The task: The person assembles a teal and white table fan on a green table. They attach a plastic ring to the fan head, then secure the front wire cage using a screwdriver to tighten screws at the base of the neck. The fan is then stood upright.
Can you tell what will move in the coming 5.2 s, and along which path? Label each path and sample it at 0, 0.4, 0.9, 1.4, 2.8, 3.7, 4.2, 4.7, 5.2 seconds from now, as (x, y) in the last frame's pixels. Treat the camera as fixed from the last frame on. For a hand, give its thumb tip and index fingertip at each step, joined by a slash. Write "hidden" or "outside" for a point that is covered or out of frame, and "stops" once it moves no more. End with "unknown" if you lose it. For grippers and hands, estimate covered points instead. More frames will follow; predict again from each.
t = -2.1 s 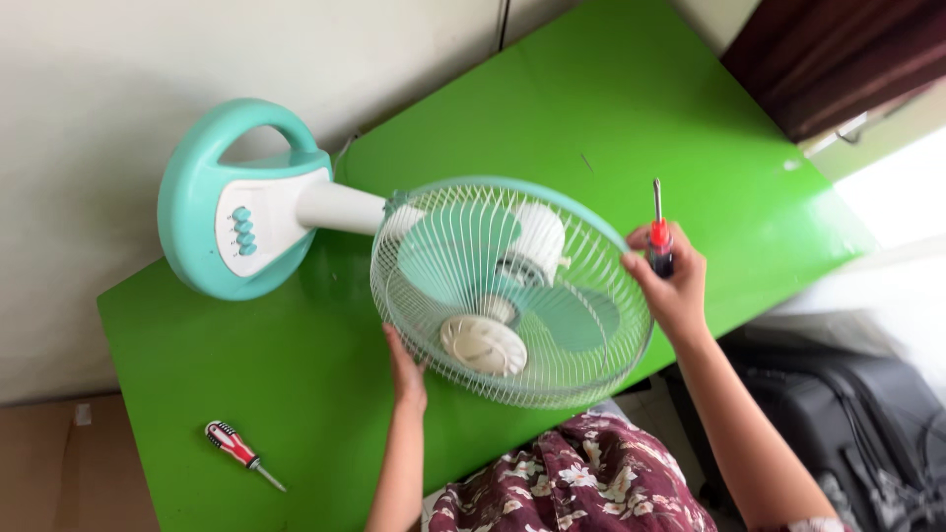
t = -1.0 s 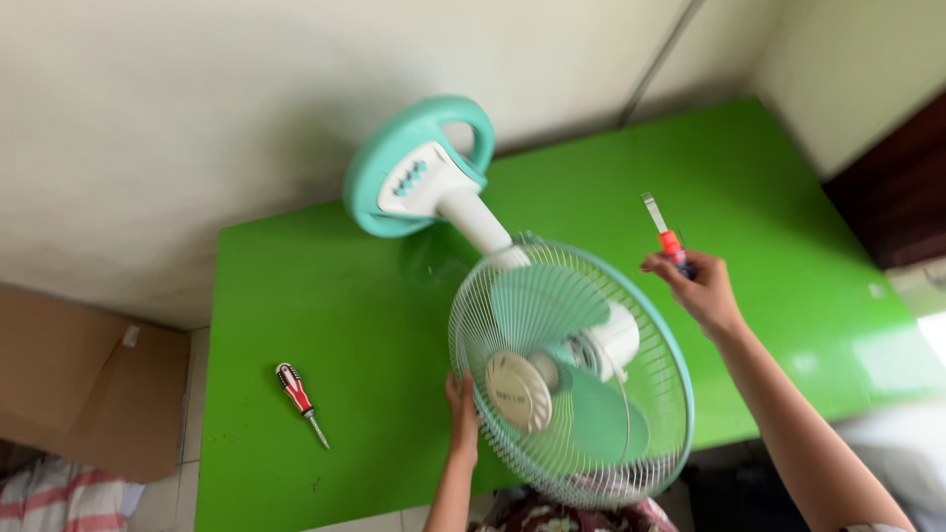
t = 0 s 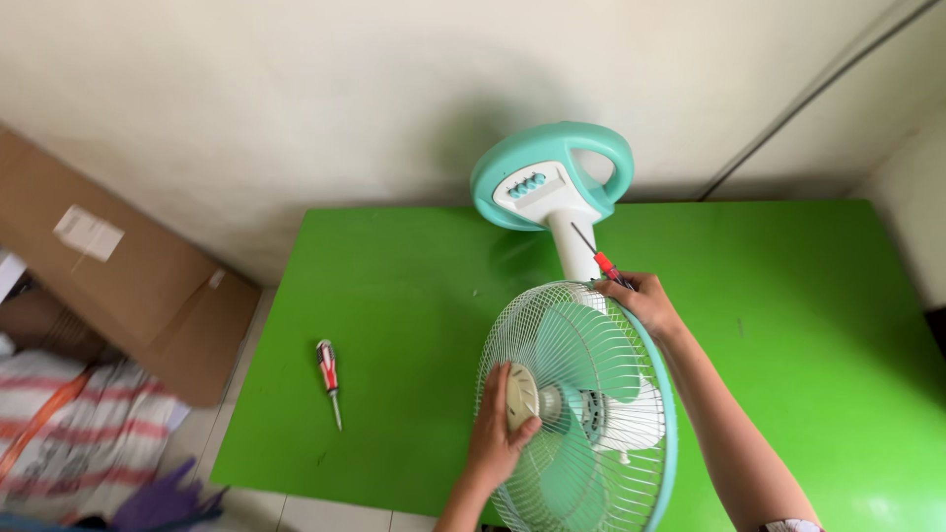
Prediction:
teal and white table fan: (573, 340) (581, 361) (585, 388) (559, 373) (558, 328) (564, 317) (562, 326) stops
screwdriver with purple handle and red collar: (605, 265) (653, 309) (681, 379) (638, 367) (515, 404) (542, 368) (550, 363) (565, 367) (560, 362)
left hand: (532, 418)/(503, 364) (490, 401)/(491, 330) (493, 463)/(504, 380) (445, 504)/(479, 401) (507, 423)/(480, 422) (518, 389)/(514, 367) (523, 384)/(516, 364) (555, 388)/(536, 373) (546, 382)/(538, 358)
right hand: (600, 286)/(601, 288) (629, 324)/(629, 327) (644, 379)/(644, 385) (602, 379)/(608, 385) (601, 376)/(601, 355) (592, 351)/(586, 322) (594, 350)/(590, 323) (604, 350)/(601, 328) (606, 350)/(600, 329)

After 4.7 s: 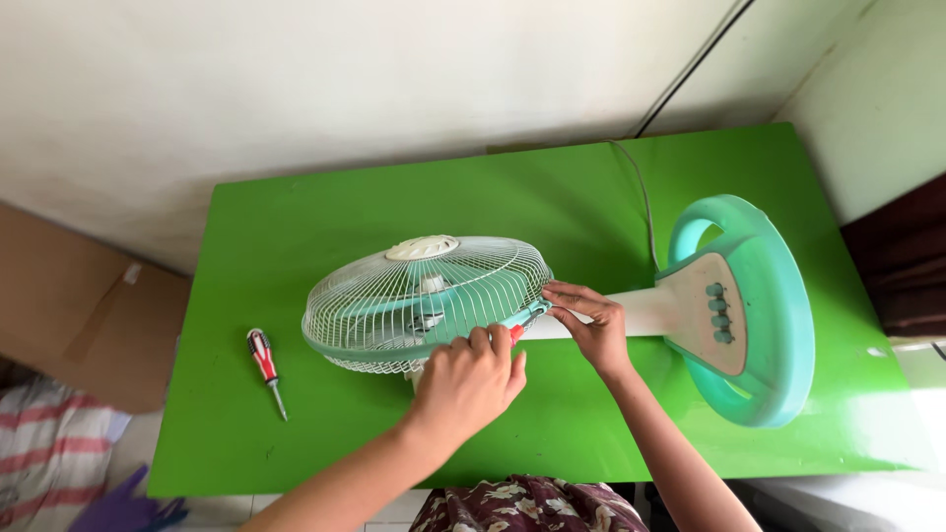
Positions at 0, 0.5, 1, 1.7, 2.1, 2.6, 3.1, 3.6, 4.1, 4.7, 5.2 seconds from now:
teal and white table fan: (510, 296) (507, 293) (508, 290) (503, 284) (505, 281) (501, 280) (499, 279) (506, 282) (508, 299) (485, 324) (488, 328)
screwdriver with purple handle and red collar: (514, 334) (509, 330) (510, 327) (513, 318) (506, 326) (509, 331) (511, 327) (494, 322) (502, 345) (512, 373) (514, 448)
left hand: (505, 356)/(485, 344) (497, 353)/(487, 330) (494, 344)/(492, 338) (488, 339)/(492, 327) (487, 352)/(476, 349) (494, 352)/(499, 333) (495, 348)/(487, 334) (479, 352)/(475, 334) (519, 359)/(501, 352) (524, 423)/(519, 411) (490, 478)/(519, 430)
right hand: (550, 311)/(546, 290) (552, 311)/(545, 290) (549, 307)/(542, 287) (550, 304)/(542, 283) (552, 302)/(543, 281) (553, 298)/(543, 278) (551, 296)/(541, 274) (557, 299)/(549, 278) (565, 316)/(558, 291) (536, 350)/(544, 311) (528, 432)/(538, 425)

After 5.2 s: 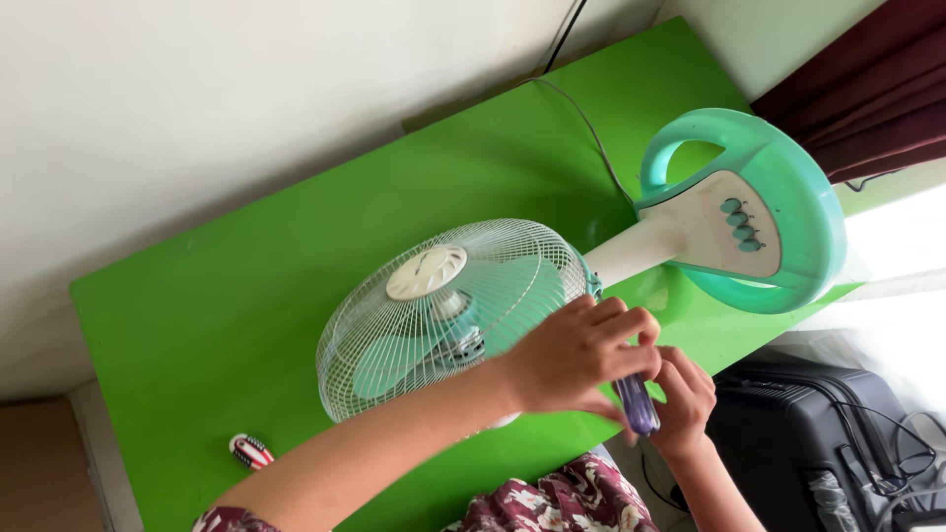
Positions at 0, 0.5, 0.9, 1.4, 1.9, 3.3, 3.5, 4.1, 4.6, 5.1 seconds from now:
teal and white table fan: (535, 284) (534, 330) (529, 326) (507, 305) (481, 314) (437, 295) (441, 299) (447, 311) stops
screwdriver with purple handle and red collar: (630, 384) (619, 358) (706, 409) (582, 382) (580, 346) (523, 290) (520, 283) (513, 284) (516, 271) (505, 275)
left hand: (628, 422)/(642, 362) (570, 287)/(591, 300) (574, 288)/(587, 289) (531, 250)/(543, 257) (476, 240)/(489, 239) (444, 242)/(457, 237) (443, 243)/(458, 241) (460, 240)/(463, 248) stops
right hand: (622, 365)/(634, 354) (619, 366)/(645, 395) (688, 365)/(679, 351) (557, 356)/(546, 326) (550, 315)/(534, 298) (546, 333)/(539, 291) (548, 321)/(534, 287) (524, 318)/(537, 296) (535, 290)/(548, 300) (527, 297)/(537, 299)

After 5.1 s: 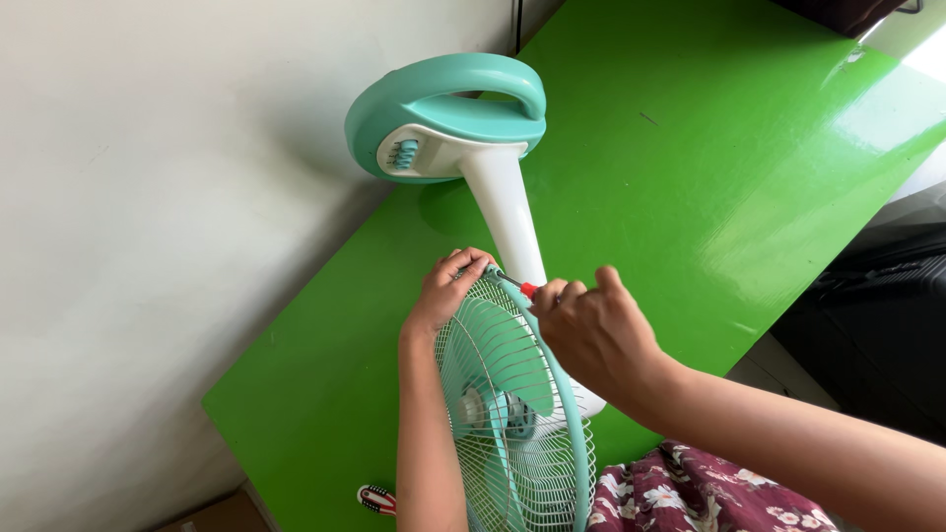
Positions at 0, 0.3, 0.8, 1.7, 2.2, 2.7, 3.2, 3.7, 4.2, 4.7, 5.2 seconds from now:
screwdriver with purple handle and red collar: (529, 290) (528, 289) (529, 286) (517, 280) (527, 271) (525, 262) (514, 274) (518, 284) (528, 270) (542, 263) (543, 263)
left hand: (485, 260)/(493, 266) (482, 260)/(490, 266) (478, 262)/(487, 268) (468, 264)/(470, 266) (477, 258)/(473, 262) (476, 264)/(475, 265) (460, 262)/(469, 263) (461, 266)/(472, 267) (477, 258)/(485, 259) stops
right hand: (562, 305)/(574, 303) (550, 312)/(535, 288) (558, 299)/(554, 289) (540, 299)/(549, 277) (559, 278)/(568, 277) (540, 267)/(560, 256) (544, 281)/(557, 287) (550, 299)/(550, 288) (567, 283)/(538, 262) (571, 276)/(574, 259) (581, 268)/(580, 260)

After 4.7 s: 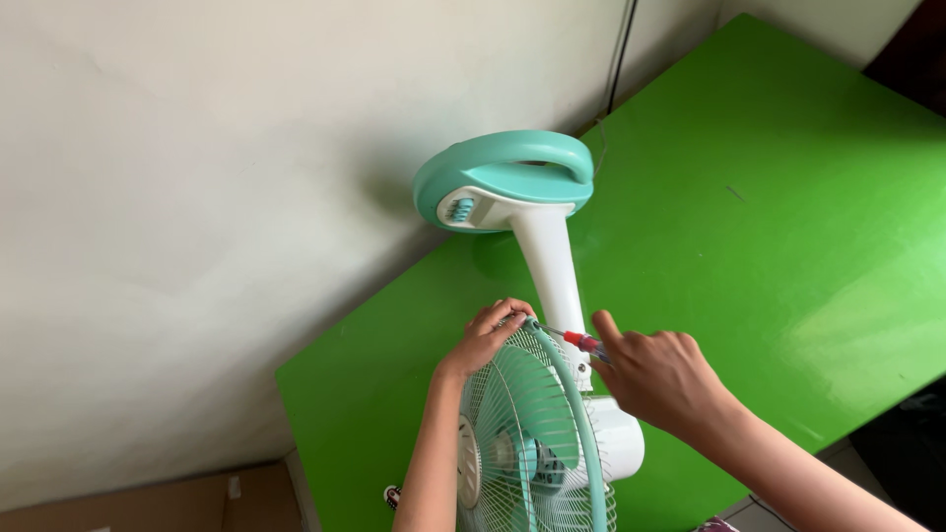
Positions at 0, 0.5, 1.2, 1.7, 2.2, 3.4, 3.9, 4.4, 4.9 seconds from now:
teal and white table fan: (535, 377) (533, 381) (547, 376) (558, 381) (558, 386) (545, 394) (540, 392) stops
screwdriver with purple handle and red collar: (576, 340) (576, 341) (571, 351) (574, 362) (572, 359) (586, 362) (583, 358) (575, 351) (567, 344)
left hand: (523, 315)/(530, 316) (526, 319)/(531, 319) (522, 324)/(531, 326) (529, 326)/(538, 315) (530, 329)/(541, 319) (517, 331)/(533, 326) (513, 331)/(529, 325) stops
right hand: (601, 360)/(609, 343) (612, 354)/(612, 347) (598, 366)/(603, 364) (593, 376)/(595, 363) (571, 376)/(605, 373) (598, 391)/(618, 367) (603, 382)/(622, 369) (600, 370)/(615, 379) (586, 368)/(583, 352)

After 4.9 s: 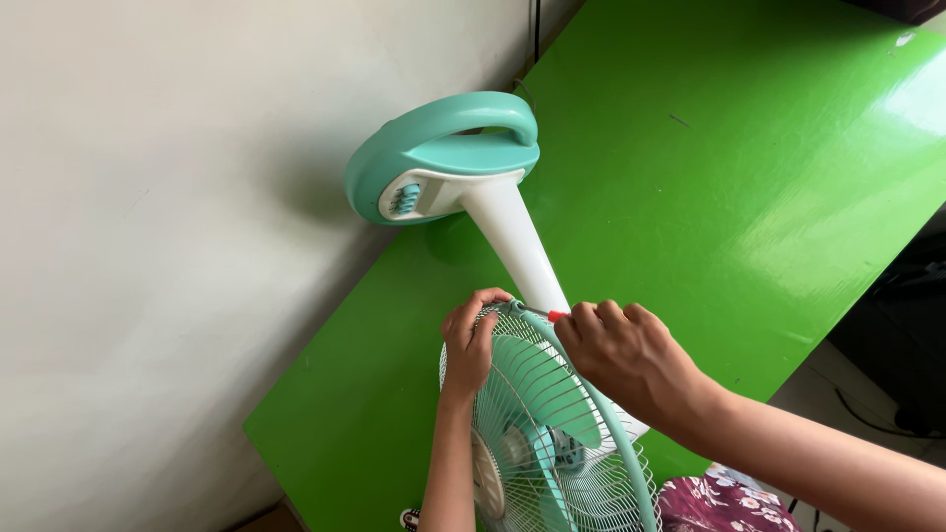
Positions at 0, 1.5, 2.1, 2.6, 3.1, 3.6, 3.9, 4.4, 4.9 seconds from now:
teal and white table fan: (532, 366) (503, 420) (510, 391) (510, 391) (510, 391) (510, 391) (510, 391) (510, 391) (518, 409)
screwdriver with purple handle and red collar: (557, 316) (625, 446) outside outside outside outside (461, 528) outside outside
left hand: (489, 312)/(505, 300) (601, 517)/(546, 493) outside outside outside (529, 507)/(490, 490) (519, 519)/(477, 497) outside/(456, 522) (468, 459)/(484, 431)
right hand: (583, 336)/(576, 320) (643, 388)/(636, 380) outside outside outside (505, 531)/(497, 499) outside/(496, 501) outside outside/(619, 524)

